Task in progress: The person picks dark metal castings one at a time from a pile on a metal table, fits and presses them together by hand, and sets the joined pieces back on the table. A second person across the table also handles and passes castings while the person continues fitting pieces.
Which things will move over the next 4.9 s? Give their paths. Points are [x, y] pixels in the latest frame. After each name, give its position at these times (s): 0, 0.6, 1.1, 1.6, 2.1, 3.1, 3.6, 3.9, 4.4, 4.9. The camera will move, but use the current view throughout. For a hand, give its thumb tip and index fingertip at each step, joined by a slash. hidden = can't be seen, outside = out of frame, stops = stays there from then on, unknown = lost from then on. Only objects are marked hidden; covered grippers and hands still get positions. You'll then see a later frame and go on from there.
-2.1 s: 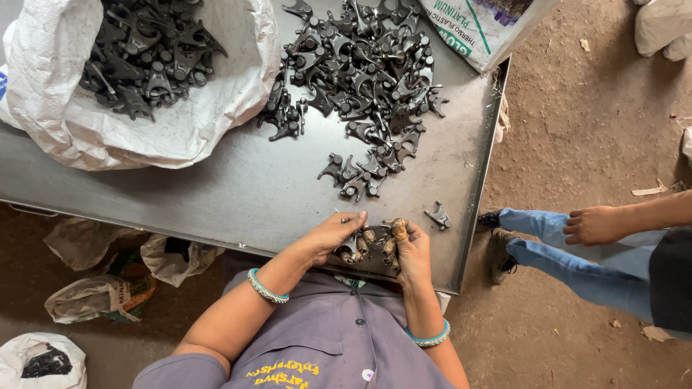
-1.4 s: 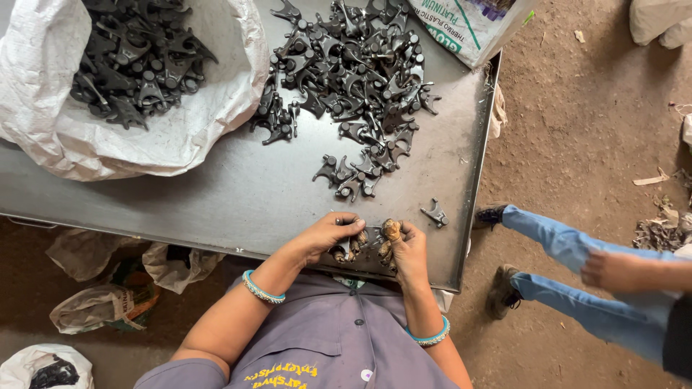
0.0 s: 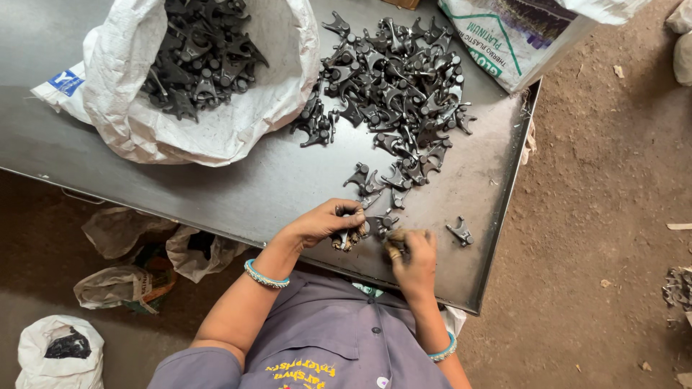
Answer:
handful of dark fork castings: [346, 231] [349, 230] [320, 177] hidden hidden hidden hidden hidden hidden hidden
dark metal fork casting: [383, 224] [377, 221] [418, 232] [457, 212] stops
dark metal fork casting: hidden hidden [388, 204] [388, 204] [396, 212] [392, 179] [409, 188] [397, 189] [364, 183] [379, 190]
dark metal fork casting: hidden hidden hidden hidden hidden hidden hidden hidden [410, 184] [423, 196]
left hand: [367, 215]/[364, 227] [372, 217]/[371, 228] [330, 146]/[336, 155] [358, 147]/[355, 121] [376, 196]/[382, 161] [379, 174]/[373, 163] [391, 179]/[392, 174] [387, 164]/[395, 175] [381, 165]/[386, 170] [394, 180]/[401, 177]
right hand: [390, 246]/[395, 236] [380, 241]/[394, 218] [421, 233]/[439, 226] [411, 209]/[427, 203] [394, 218]/[402, 215] [384, 185]/[398, 174] [422, 195]/[418, 189] [417, 194]/[407, 191] [401, 191]/[412, 187] [432, 194]/[430, 191]

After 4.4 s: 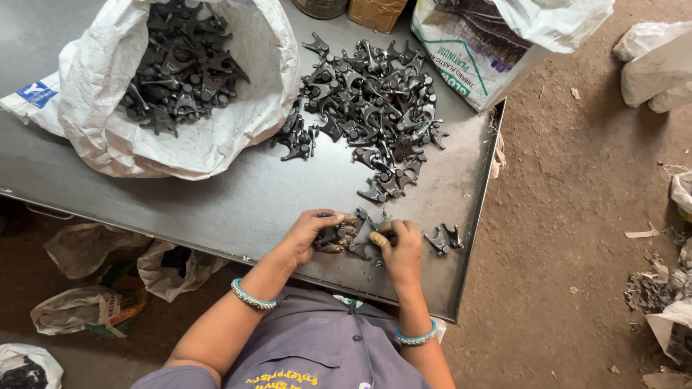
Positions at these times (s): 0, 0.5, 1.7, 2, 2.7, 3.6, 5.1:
dark metal fork casting: [328, 236] [346, 241] [344, 225] [341, 223] hidden hidden hidden
dark metal fork casting: [383, 229] [399, 241] [379, 234] [371, 229] [428, 228] [455, 217] [455, 217]
dark metal fork casting: hidden hidden hidden hidden [366, 198] [373, 240] [380, 231]
left hand: [347, 213]/[353, 216] [364, 229]/[372, 222] [365, 231]/[365, 216] [363, 222]/[360, 219] [365, 211]/[363, 186] [364, 229]/[360, 212] [377, 218]/[375, 219]
right hand: [374, 236]/[386, 230] [410, 236]/[407, 233] [392, 242]/[400, 220] [380, 240]/[384, 223] [414, 218]/[425, 211] [385, 247]/[407, 236] [379, 240]/[391, 218]

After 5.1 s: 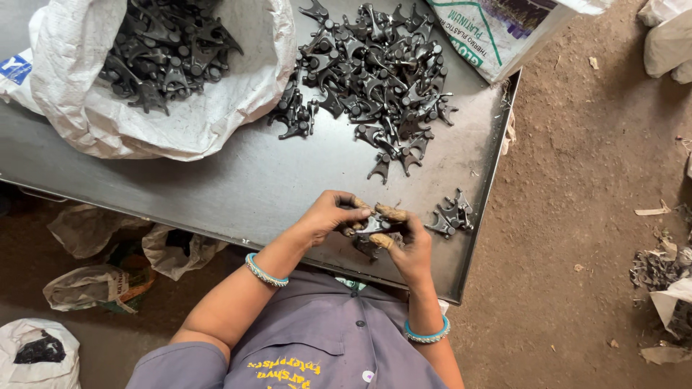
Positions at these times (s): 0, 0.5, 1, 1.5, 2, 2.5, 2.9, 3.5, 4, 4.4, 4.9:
dark metal fork casting: [367, 247] [367, 247] [367, 247] [367, 247] [384, 246] [392, 236] hidden hidden hidden hidden hidden
dark metal fork casting: [374, 225] [387, 217] [384, 218] [358, 212] [316, 195] [344, 234] [348, 173] [363, 192] [349, 244] [344, 261] [336, 242]
dark metal fork casting: hidden hidden hidden hidden hidden hidden [409, 177] [392, 211] [390, 249] [376, 244] [341, 236]
left hand: [371, 211]/[370, 211] [373, 202]/[377, 215] [369, 195]/[377, 212] [357, 201]/[359, 200] [306, 169]/[319, 173] [358, 201]/[368, 213] [373, 174]/[370, 159] [370, 197]/[375, 178] [374, 248]/[368, 249] [365, 239]/[366, 246] [347, 209]/[362, 223]
right hand: [373, 234]/[386, 211] [401, 227]/[394, 216] [398, 230]/[391, 221] [377, 245]/[387, 231] [390, 252]/[404, 235] [408, 239]/[414, 225] [396, 181]/[406, 162] [379, 218]/[390, 203] [404, 261]/[416, 236] [391, 252]/[391, 237] [374, 228]/[383, 214]

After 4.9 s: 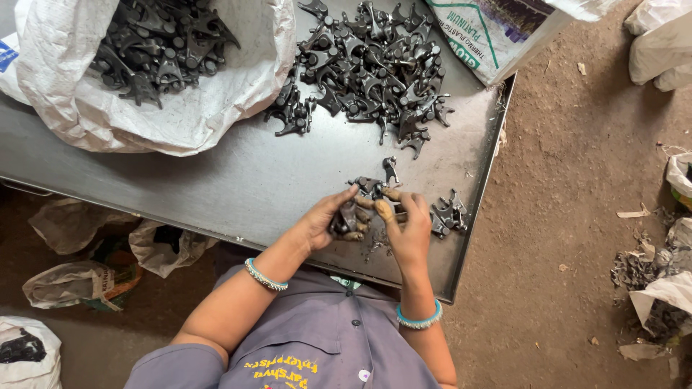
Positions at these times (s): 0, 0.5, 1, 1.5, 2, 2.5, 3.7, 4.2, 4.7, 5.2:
dark metal fork casting: [344, 219] [339, 213] [351, 229] [353, 246] [352, 246] [345, 237] hidden hidden hidden hidden
dark metal fork casting: [375, 192] [400, 222] [403, 221] [387, 232] [383, 233] [358, 228] hidden hidden hidden hidden
dark metal fork casting: hidden [369, 189] [378, 208] [375, 212] [375, 212] [375, 212] [384, 223] [380, 226] [372, 223] [309, 181]
left hand: [356, 187]/[370, 202] [357, 205]/[360, 181] [368, 222]/[376, 196] [378, 226]/[378, 231] [375, 222]/[378, 228] [353, 189]/[380, 216] [379, 237]/[373, 213] [378, 226]/[373, 215] [365, 204]/[366, 204] [301, 148]/[315, 156]
right hand: [381, 208]/[390, 194] [409, 230]/[425, 215] [396, 231]/[414, 210] [404, 237]/[403, 218] [403, 241]/[402, 232] [380, 240]/[389, 226] [406, 228]/[408, 210] [401, 228]/[401, 209] [387, 232]/[391, 219] [366, 221]/[379, 211]

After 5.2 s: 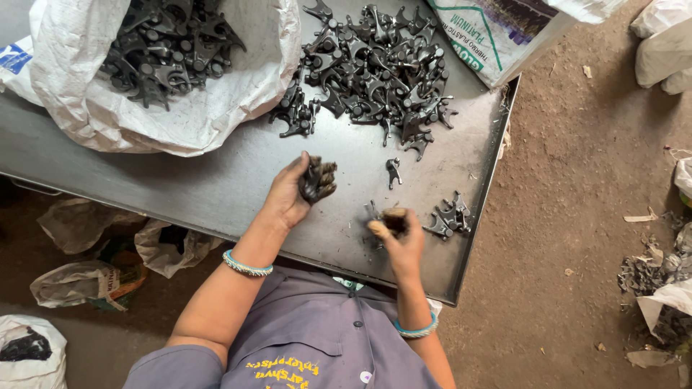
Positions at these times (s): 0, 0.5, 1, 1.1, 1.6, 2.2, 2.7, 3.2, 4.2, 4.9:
dark metal fork casting: [394, 172] [394, 172] [395, 182] [397, 193] [397, 194] [391, 213] [391, 217] [390, 221] hidden hidden
dark metal fork casting: [313, 180] [348, 219] [341, 206] [332, 204] [344, 211] [353, 235] [353, 236] [348, 236] hidden hidden
bunch of dark fork castings: hidden hidden hidden hidden hidden hidden hidden [419, 142] [426, 128] [389, 209]
bunch of dark fork castings: hidden hidden hidden hidden hidden [294, 117] [294, 117] [294, 117] [308, 118] [341, 174]
left hand: [305, 147]/[319, 155] [355, 181]/[360, 194] [356, 174]/[352, 183] [350, 172]/[347, 180] [361, 191]/[362, 189] [380, 206]/[381, 213] [379, 210]/[378, 219] [374, 208]/[375, 218] [327, 153]/[316, 80] [330, 195]/[351, 160]
right hand: [371, 222]/[385, 212] [408, 219]/[402, 217] [395, 178]/[406, 171] [397, 193]/[413, 186] [393, 200]/[409, 183] [408, 215]/[401, 206] [406, 220]/[399, 213] [400, 224]/[399, 221] [400, 91]/[436, 65] [397, 218]/[407, 198]

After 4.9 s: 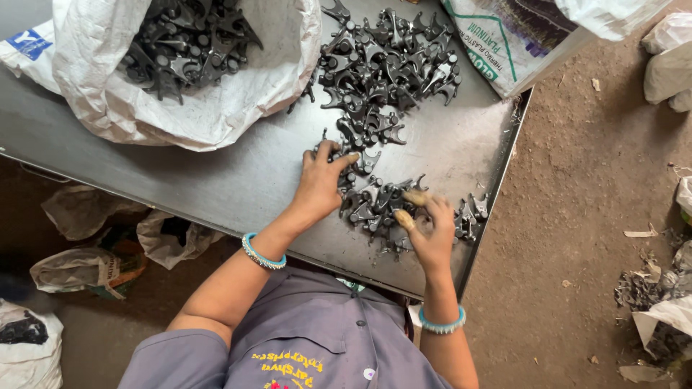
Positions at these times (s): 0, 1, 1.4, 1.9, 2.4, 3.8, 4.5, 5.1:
bunch of dark fork castings: [389, 205] [399, 193] stops
bunch of dark fork castings: [346, 171] [366, 142] stops
dark metal fork casting: hidden [404, 222] [406, 221] [400, 233] [397, 235] [377, 268] [456, 276] [456, 276]
dark metal fork casting: hidden hidden hidden hidden hidden hidden [386, 232] [425, 228]
left hand: [334, 190]/[356, 157] [381, 213]/[387, 202] [387, 215]/[383, 217] [385, 234]/[382, 222] [382, 237]/[379, 227] [372, 251]/[370, 238] [365, 232]/[367, 184] [377, 213]/[383, 168]
right hand: [396, 215]/[407, 197] [417, 235]/[428, 210] [411, 234]/[414, 216] [401, 247]/[412, 216] [399, 248]/[413, 217] [376, 274]/[387, 253] [384, 245]/[404, 228] [439, 225]/[430, 219]

